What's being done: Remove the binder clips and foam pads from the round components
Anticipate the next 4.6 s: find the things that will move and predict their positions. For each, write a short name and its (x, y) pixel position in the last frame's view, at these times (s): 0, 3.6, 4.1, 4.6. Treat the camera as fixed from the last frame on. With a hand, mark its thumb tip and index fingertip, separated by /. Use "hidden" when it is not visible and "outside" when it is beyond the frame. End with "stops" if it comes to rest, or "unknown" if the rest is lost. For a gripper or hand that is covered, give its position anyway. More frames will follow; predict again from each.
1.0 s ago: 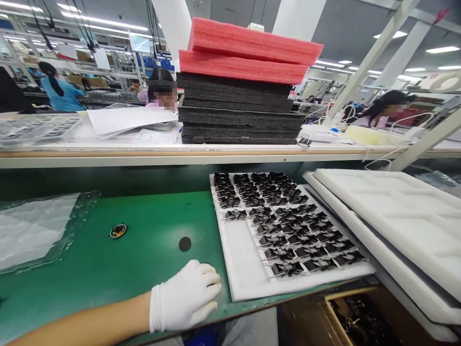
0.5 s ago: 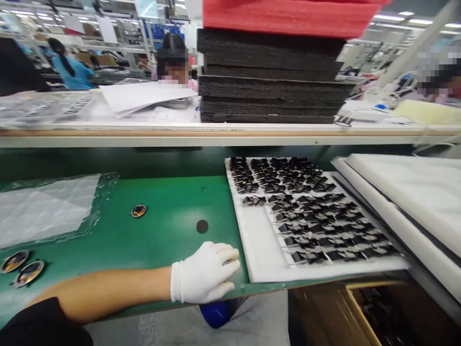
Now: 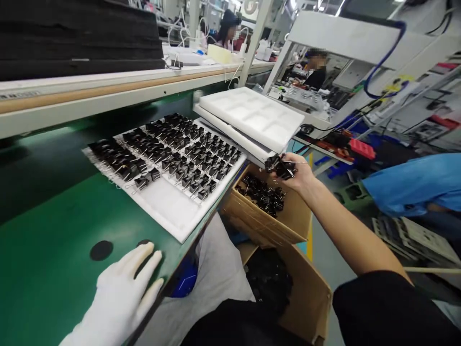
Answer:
bunch of black binder clips: (281, 167) hidden (77, 231) (40, 249)
bunch of black binder clips: hidden (308, 178) (252, 147) (71, 202)
right hand: (283, 160)/(285, 158) (305, 171)/(299, 173) (248, 136)/(250, 142) (43, 212)/(58, 190)

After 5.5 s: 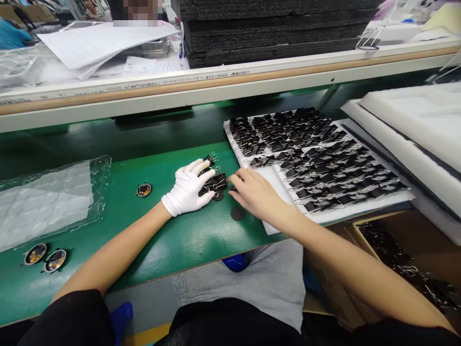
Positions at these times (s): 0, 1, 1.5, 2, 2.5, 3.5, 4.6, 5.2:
bunch of black binder clips: (210, 168) (200, 172) stops
round black foam pad: (237, 213) (220, 216) (210, 217) (207, 216) (211, 218) (208, 214) (218, 212) (218, 218)
round watch case component: (144, 190) (155, 200) (206, 217) (206, 217) (211, 217) (208, 214) (218, 211) (218, 217)
black binder clip: hidden hidden hidden hidden (202, 194) (205, 208) (213, 220) (214, 226)
left hand: (214, 193)/(214, 172) (160, 205)/(158, 196) (208, 224)/(204, 208) (207, 224)/(203, 205) (194, 187)/(186, 193) (203, 217)/(190, 220) (204, 230)/(198, 235) (205, 236)/(199, 238)
right hand: (231, 192)/(229, 187) (226, 222)/(217, 218) (211, 219)/(211, 210) (211, 226)/(209, 216) (220, 231)/(213, 220) (219, 215)/(214, 197) (211, 218)/(216, 212) (211, 225)/(213, 216)

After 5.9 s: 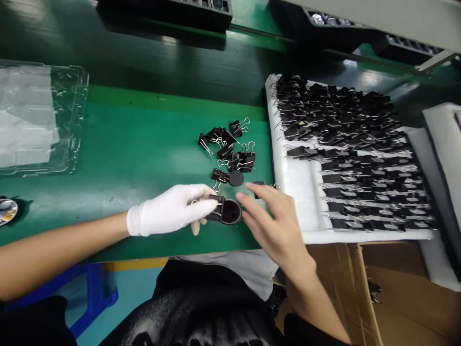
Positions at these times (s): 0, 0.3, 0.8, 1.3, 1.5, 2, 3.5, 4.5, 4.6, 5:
round black foam pad: (236, 179) (236, 179) (236, 179) (236, 179) (236, 179) (236, 179) (236, 179) (236, 179) (236, 179) (247, 203)
round watch case component: (230, 211) (228, 198) (222, 197) (215, 203) (211, 217) (219, 223) (301, 224) (310, 163) stops
black binder clip: (215, 208) (213, 196) (209, 194) (203, 200) (198, 217) (209, 226) (286, 217) (300, 162) stops
black binder clip: (259, 185) (258, 192) (240, 203) (227, 220) (225, 219) (229, 219) (312, 228) (320, 164) stops
left hand: (218, 203)/(217, 207) (212, 189)/(216, 190) (205, 182)/(208, 189) (201, 188)/(199, 202) (196, 206)/(199, 209) (207, 224)/(207, 213) (325, 217)/(291, 217) (292, 126)/(285, 106) (224, 114)/(223, 86) outside
right hand: (250, 209)/(241, 198) (272, 199)/(269, 191) (250, 182)/(250, 189) (246, 178)/(243, 164) (234, 179)/(244, 158) (247, 178)/(252, 161) (340, 244)/(350, 239) (290, 214)/(279, 203) (272, 202)/(261, 195) (248, 217)/(243, 204)

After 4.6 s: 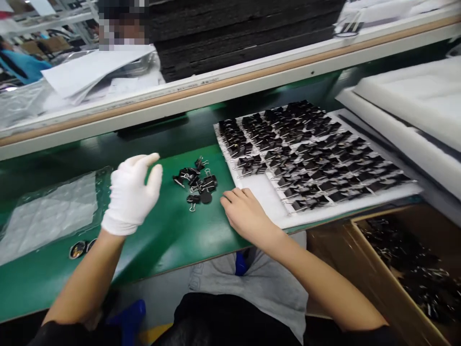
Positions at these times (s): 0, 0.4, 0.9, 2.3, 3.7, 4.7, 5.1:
round black foam pad: (206, 198) (219, 215) (217, 221) (187, 220) (189, 222) (194, 222) (197, 218)
round watch case component: (92, 246) (92, 246) (112, 242) (138, 203) stops
round watch case component: (95, 237) (95, 237) (112, 229) (137, 191) stops
round watch case component: (78, 250) (78, 250) hidden (183, 223) (189, 222) (194, 223) (197, 219)
black binder clip: (194, 199) (194, 199) (194, 199) (194, 199) (194, 199) (208, 217) (209, 216)
left hand: (158, 170)/(158, 158) (68, 256)/(59, 244) (134, 232)/(118, 223) (181, 236)/(182, 209) (187, 229)/(187, 214) (189, 228)/(191, 217) (192, 224)/(197, 211)
right hand: (229, 207)/(224, 206) (220, 226)/(215, 217) (219, 229)/(214, 217) (187, 218)/(188, 215) (197, 201)/(186, 202) (202, 186)/(211, 166) (199, 189)/(202, 173)

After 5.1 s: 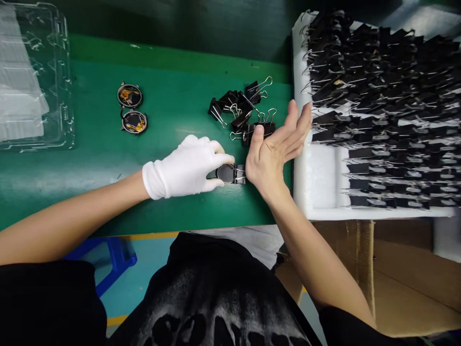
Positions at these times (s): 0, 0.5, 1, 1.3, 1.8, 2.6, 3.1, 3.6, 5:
round black foam pad: (225, 173) (225, 172) (246, 171) (239, 179) (238, 182) (231, 181) (237, 181) (242, 180) (310, 194)
round watch case component: (225, 174) (225, 173) (246, 172) (239, 180) (238, 182) (231, 181) (237, 182) (242, 181) (309, 196)
black binder clip: (239, 174) (240, 174) (247, 182) (224, 185) (223, 180) (219, 180) (226, 182) (231, 181) (289, 184)
black binder clip: hidden hidden hidden hidden (285, 133) (248, 180) (252, 180) (253, 180) (322, 198)
left hand: (220, 180)/(227, 164) (222, 180)/(228, 162) (229, 171)/(225, 156) (232, 191)/(231, 170) (227, 184)/(215, 172) (219, 186)/(194, 182) (227, 188)/(200, 188) (235, 191)/(205, 191) (315, 195)/(280, 180)
right hand: (252, 134)/(263, 107) (273, 127)/(298, 95) (251, 201)/(257, 176) (279, 185)/(268, 163) (288, 136)/(290, 144) (274, 135)/(286, 115) (272, 139)/(273, 123) (275, 140)/(278, 123) (327, 203)/(320, 187)

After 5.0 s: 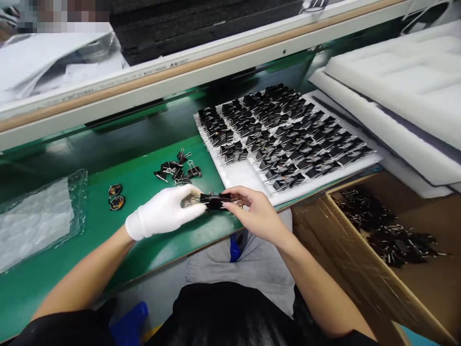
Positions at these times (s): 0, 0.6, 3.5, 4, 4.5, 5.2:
round watch case component: (215, 202) (239, 164) hidden (240, 165) stops
black binder clip: (205, 200) (232, 165) hidden (233, 168) stops
black binder clip: (225, 200) (247, 160) hidden (249, 161) stops
handful of round black foam pads: hidden hidden (358, 333) (362, 336) (371, 342) (192, 202)
left hand: (203, 200)/(201, 200) (235, 170)/(223, 166) (282, 203)/(296, 199) (252, 244)/(263, 237) (234, 243)/(245, 235) (188, 213)/(184, 183)
right hand: (225, 201)/(222, 194) (277, 205)/(287, 189) (375, 328)/(368, 328) unknown

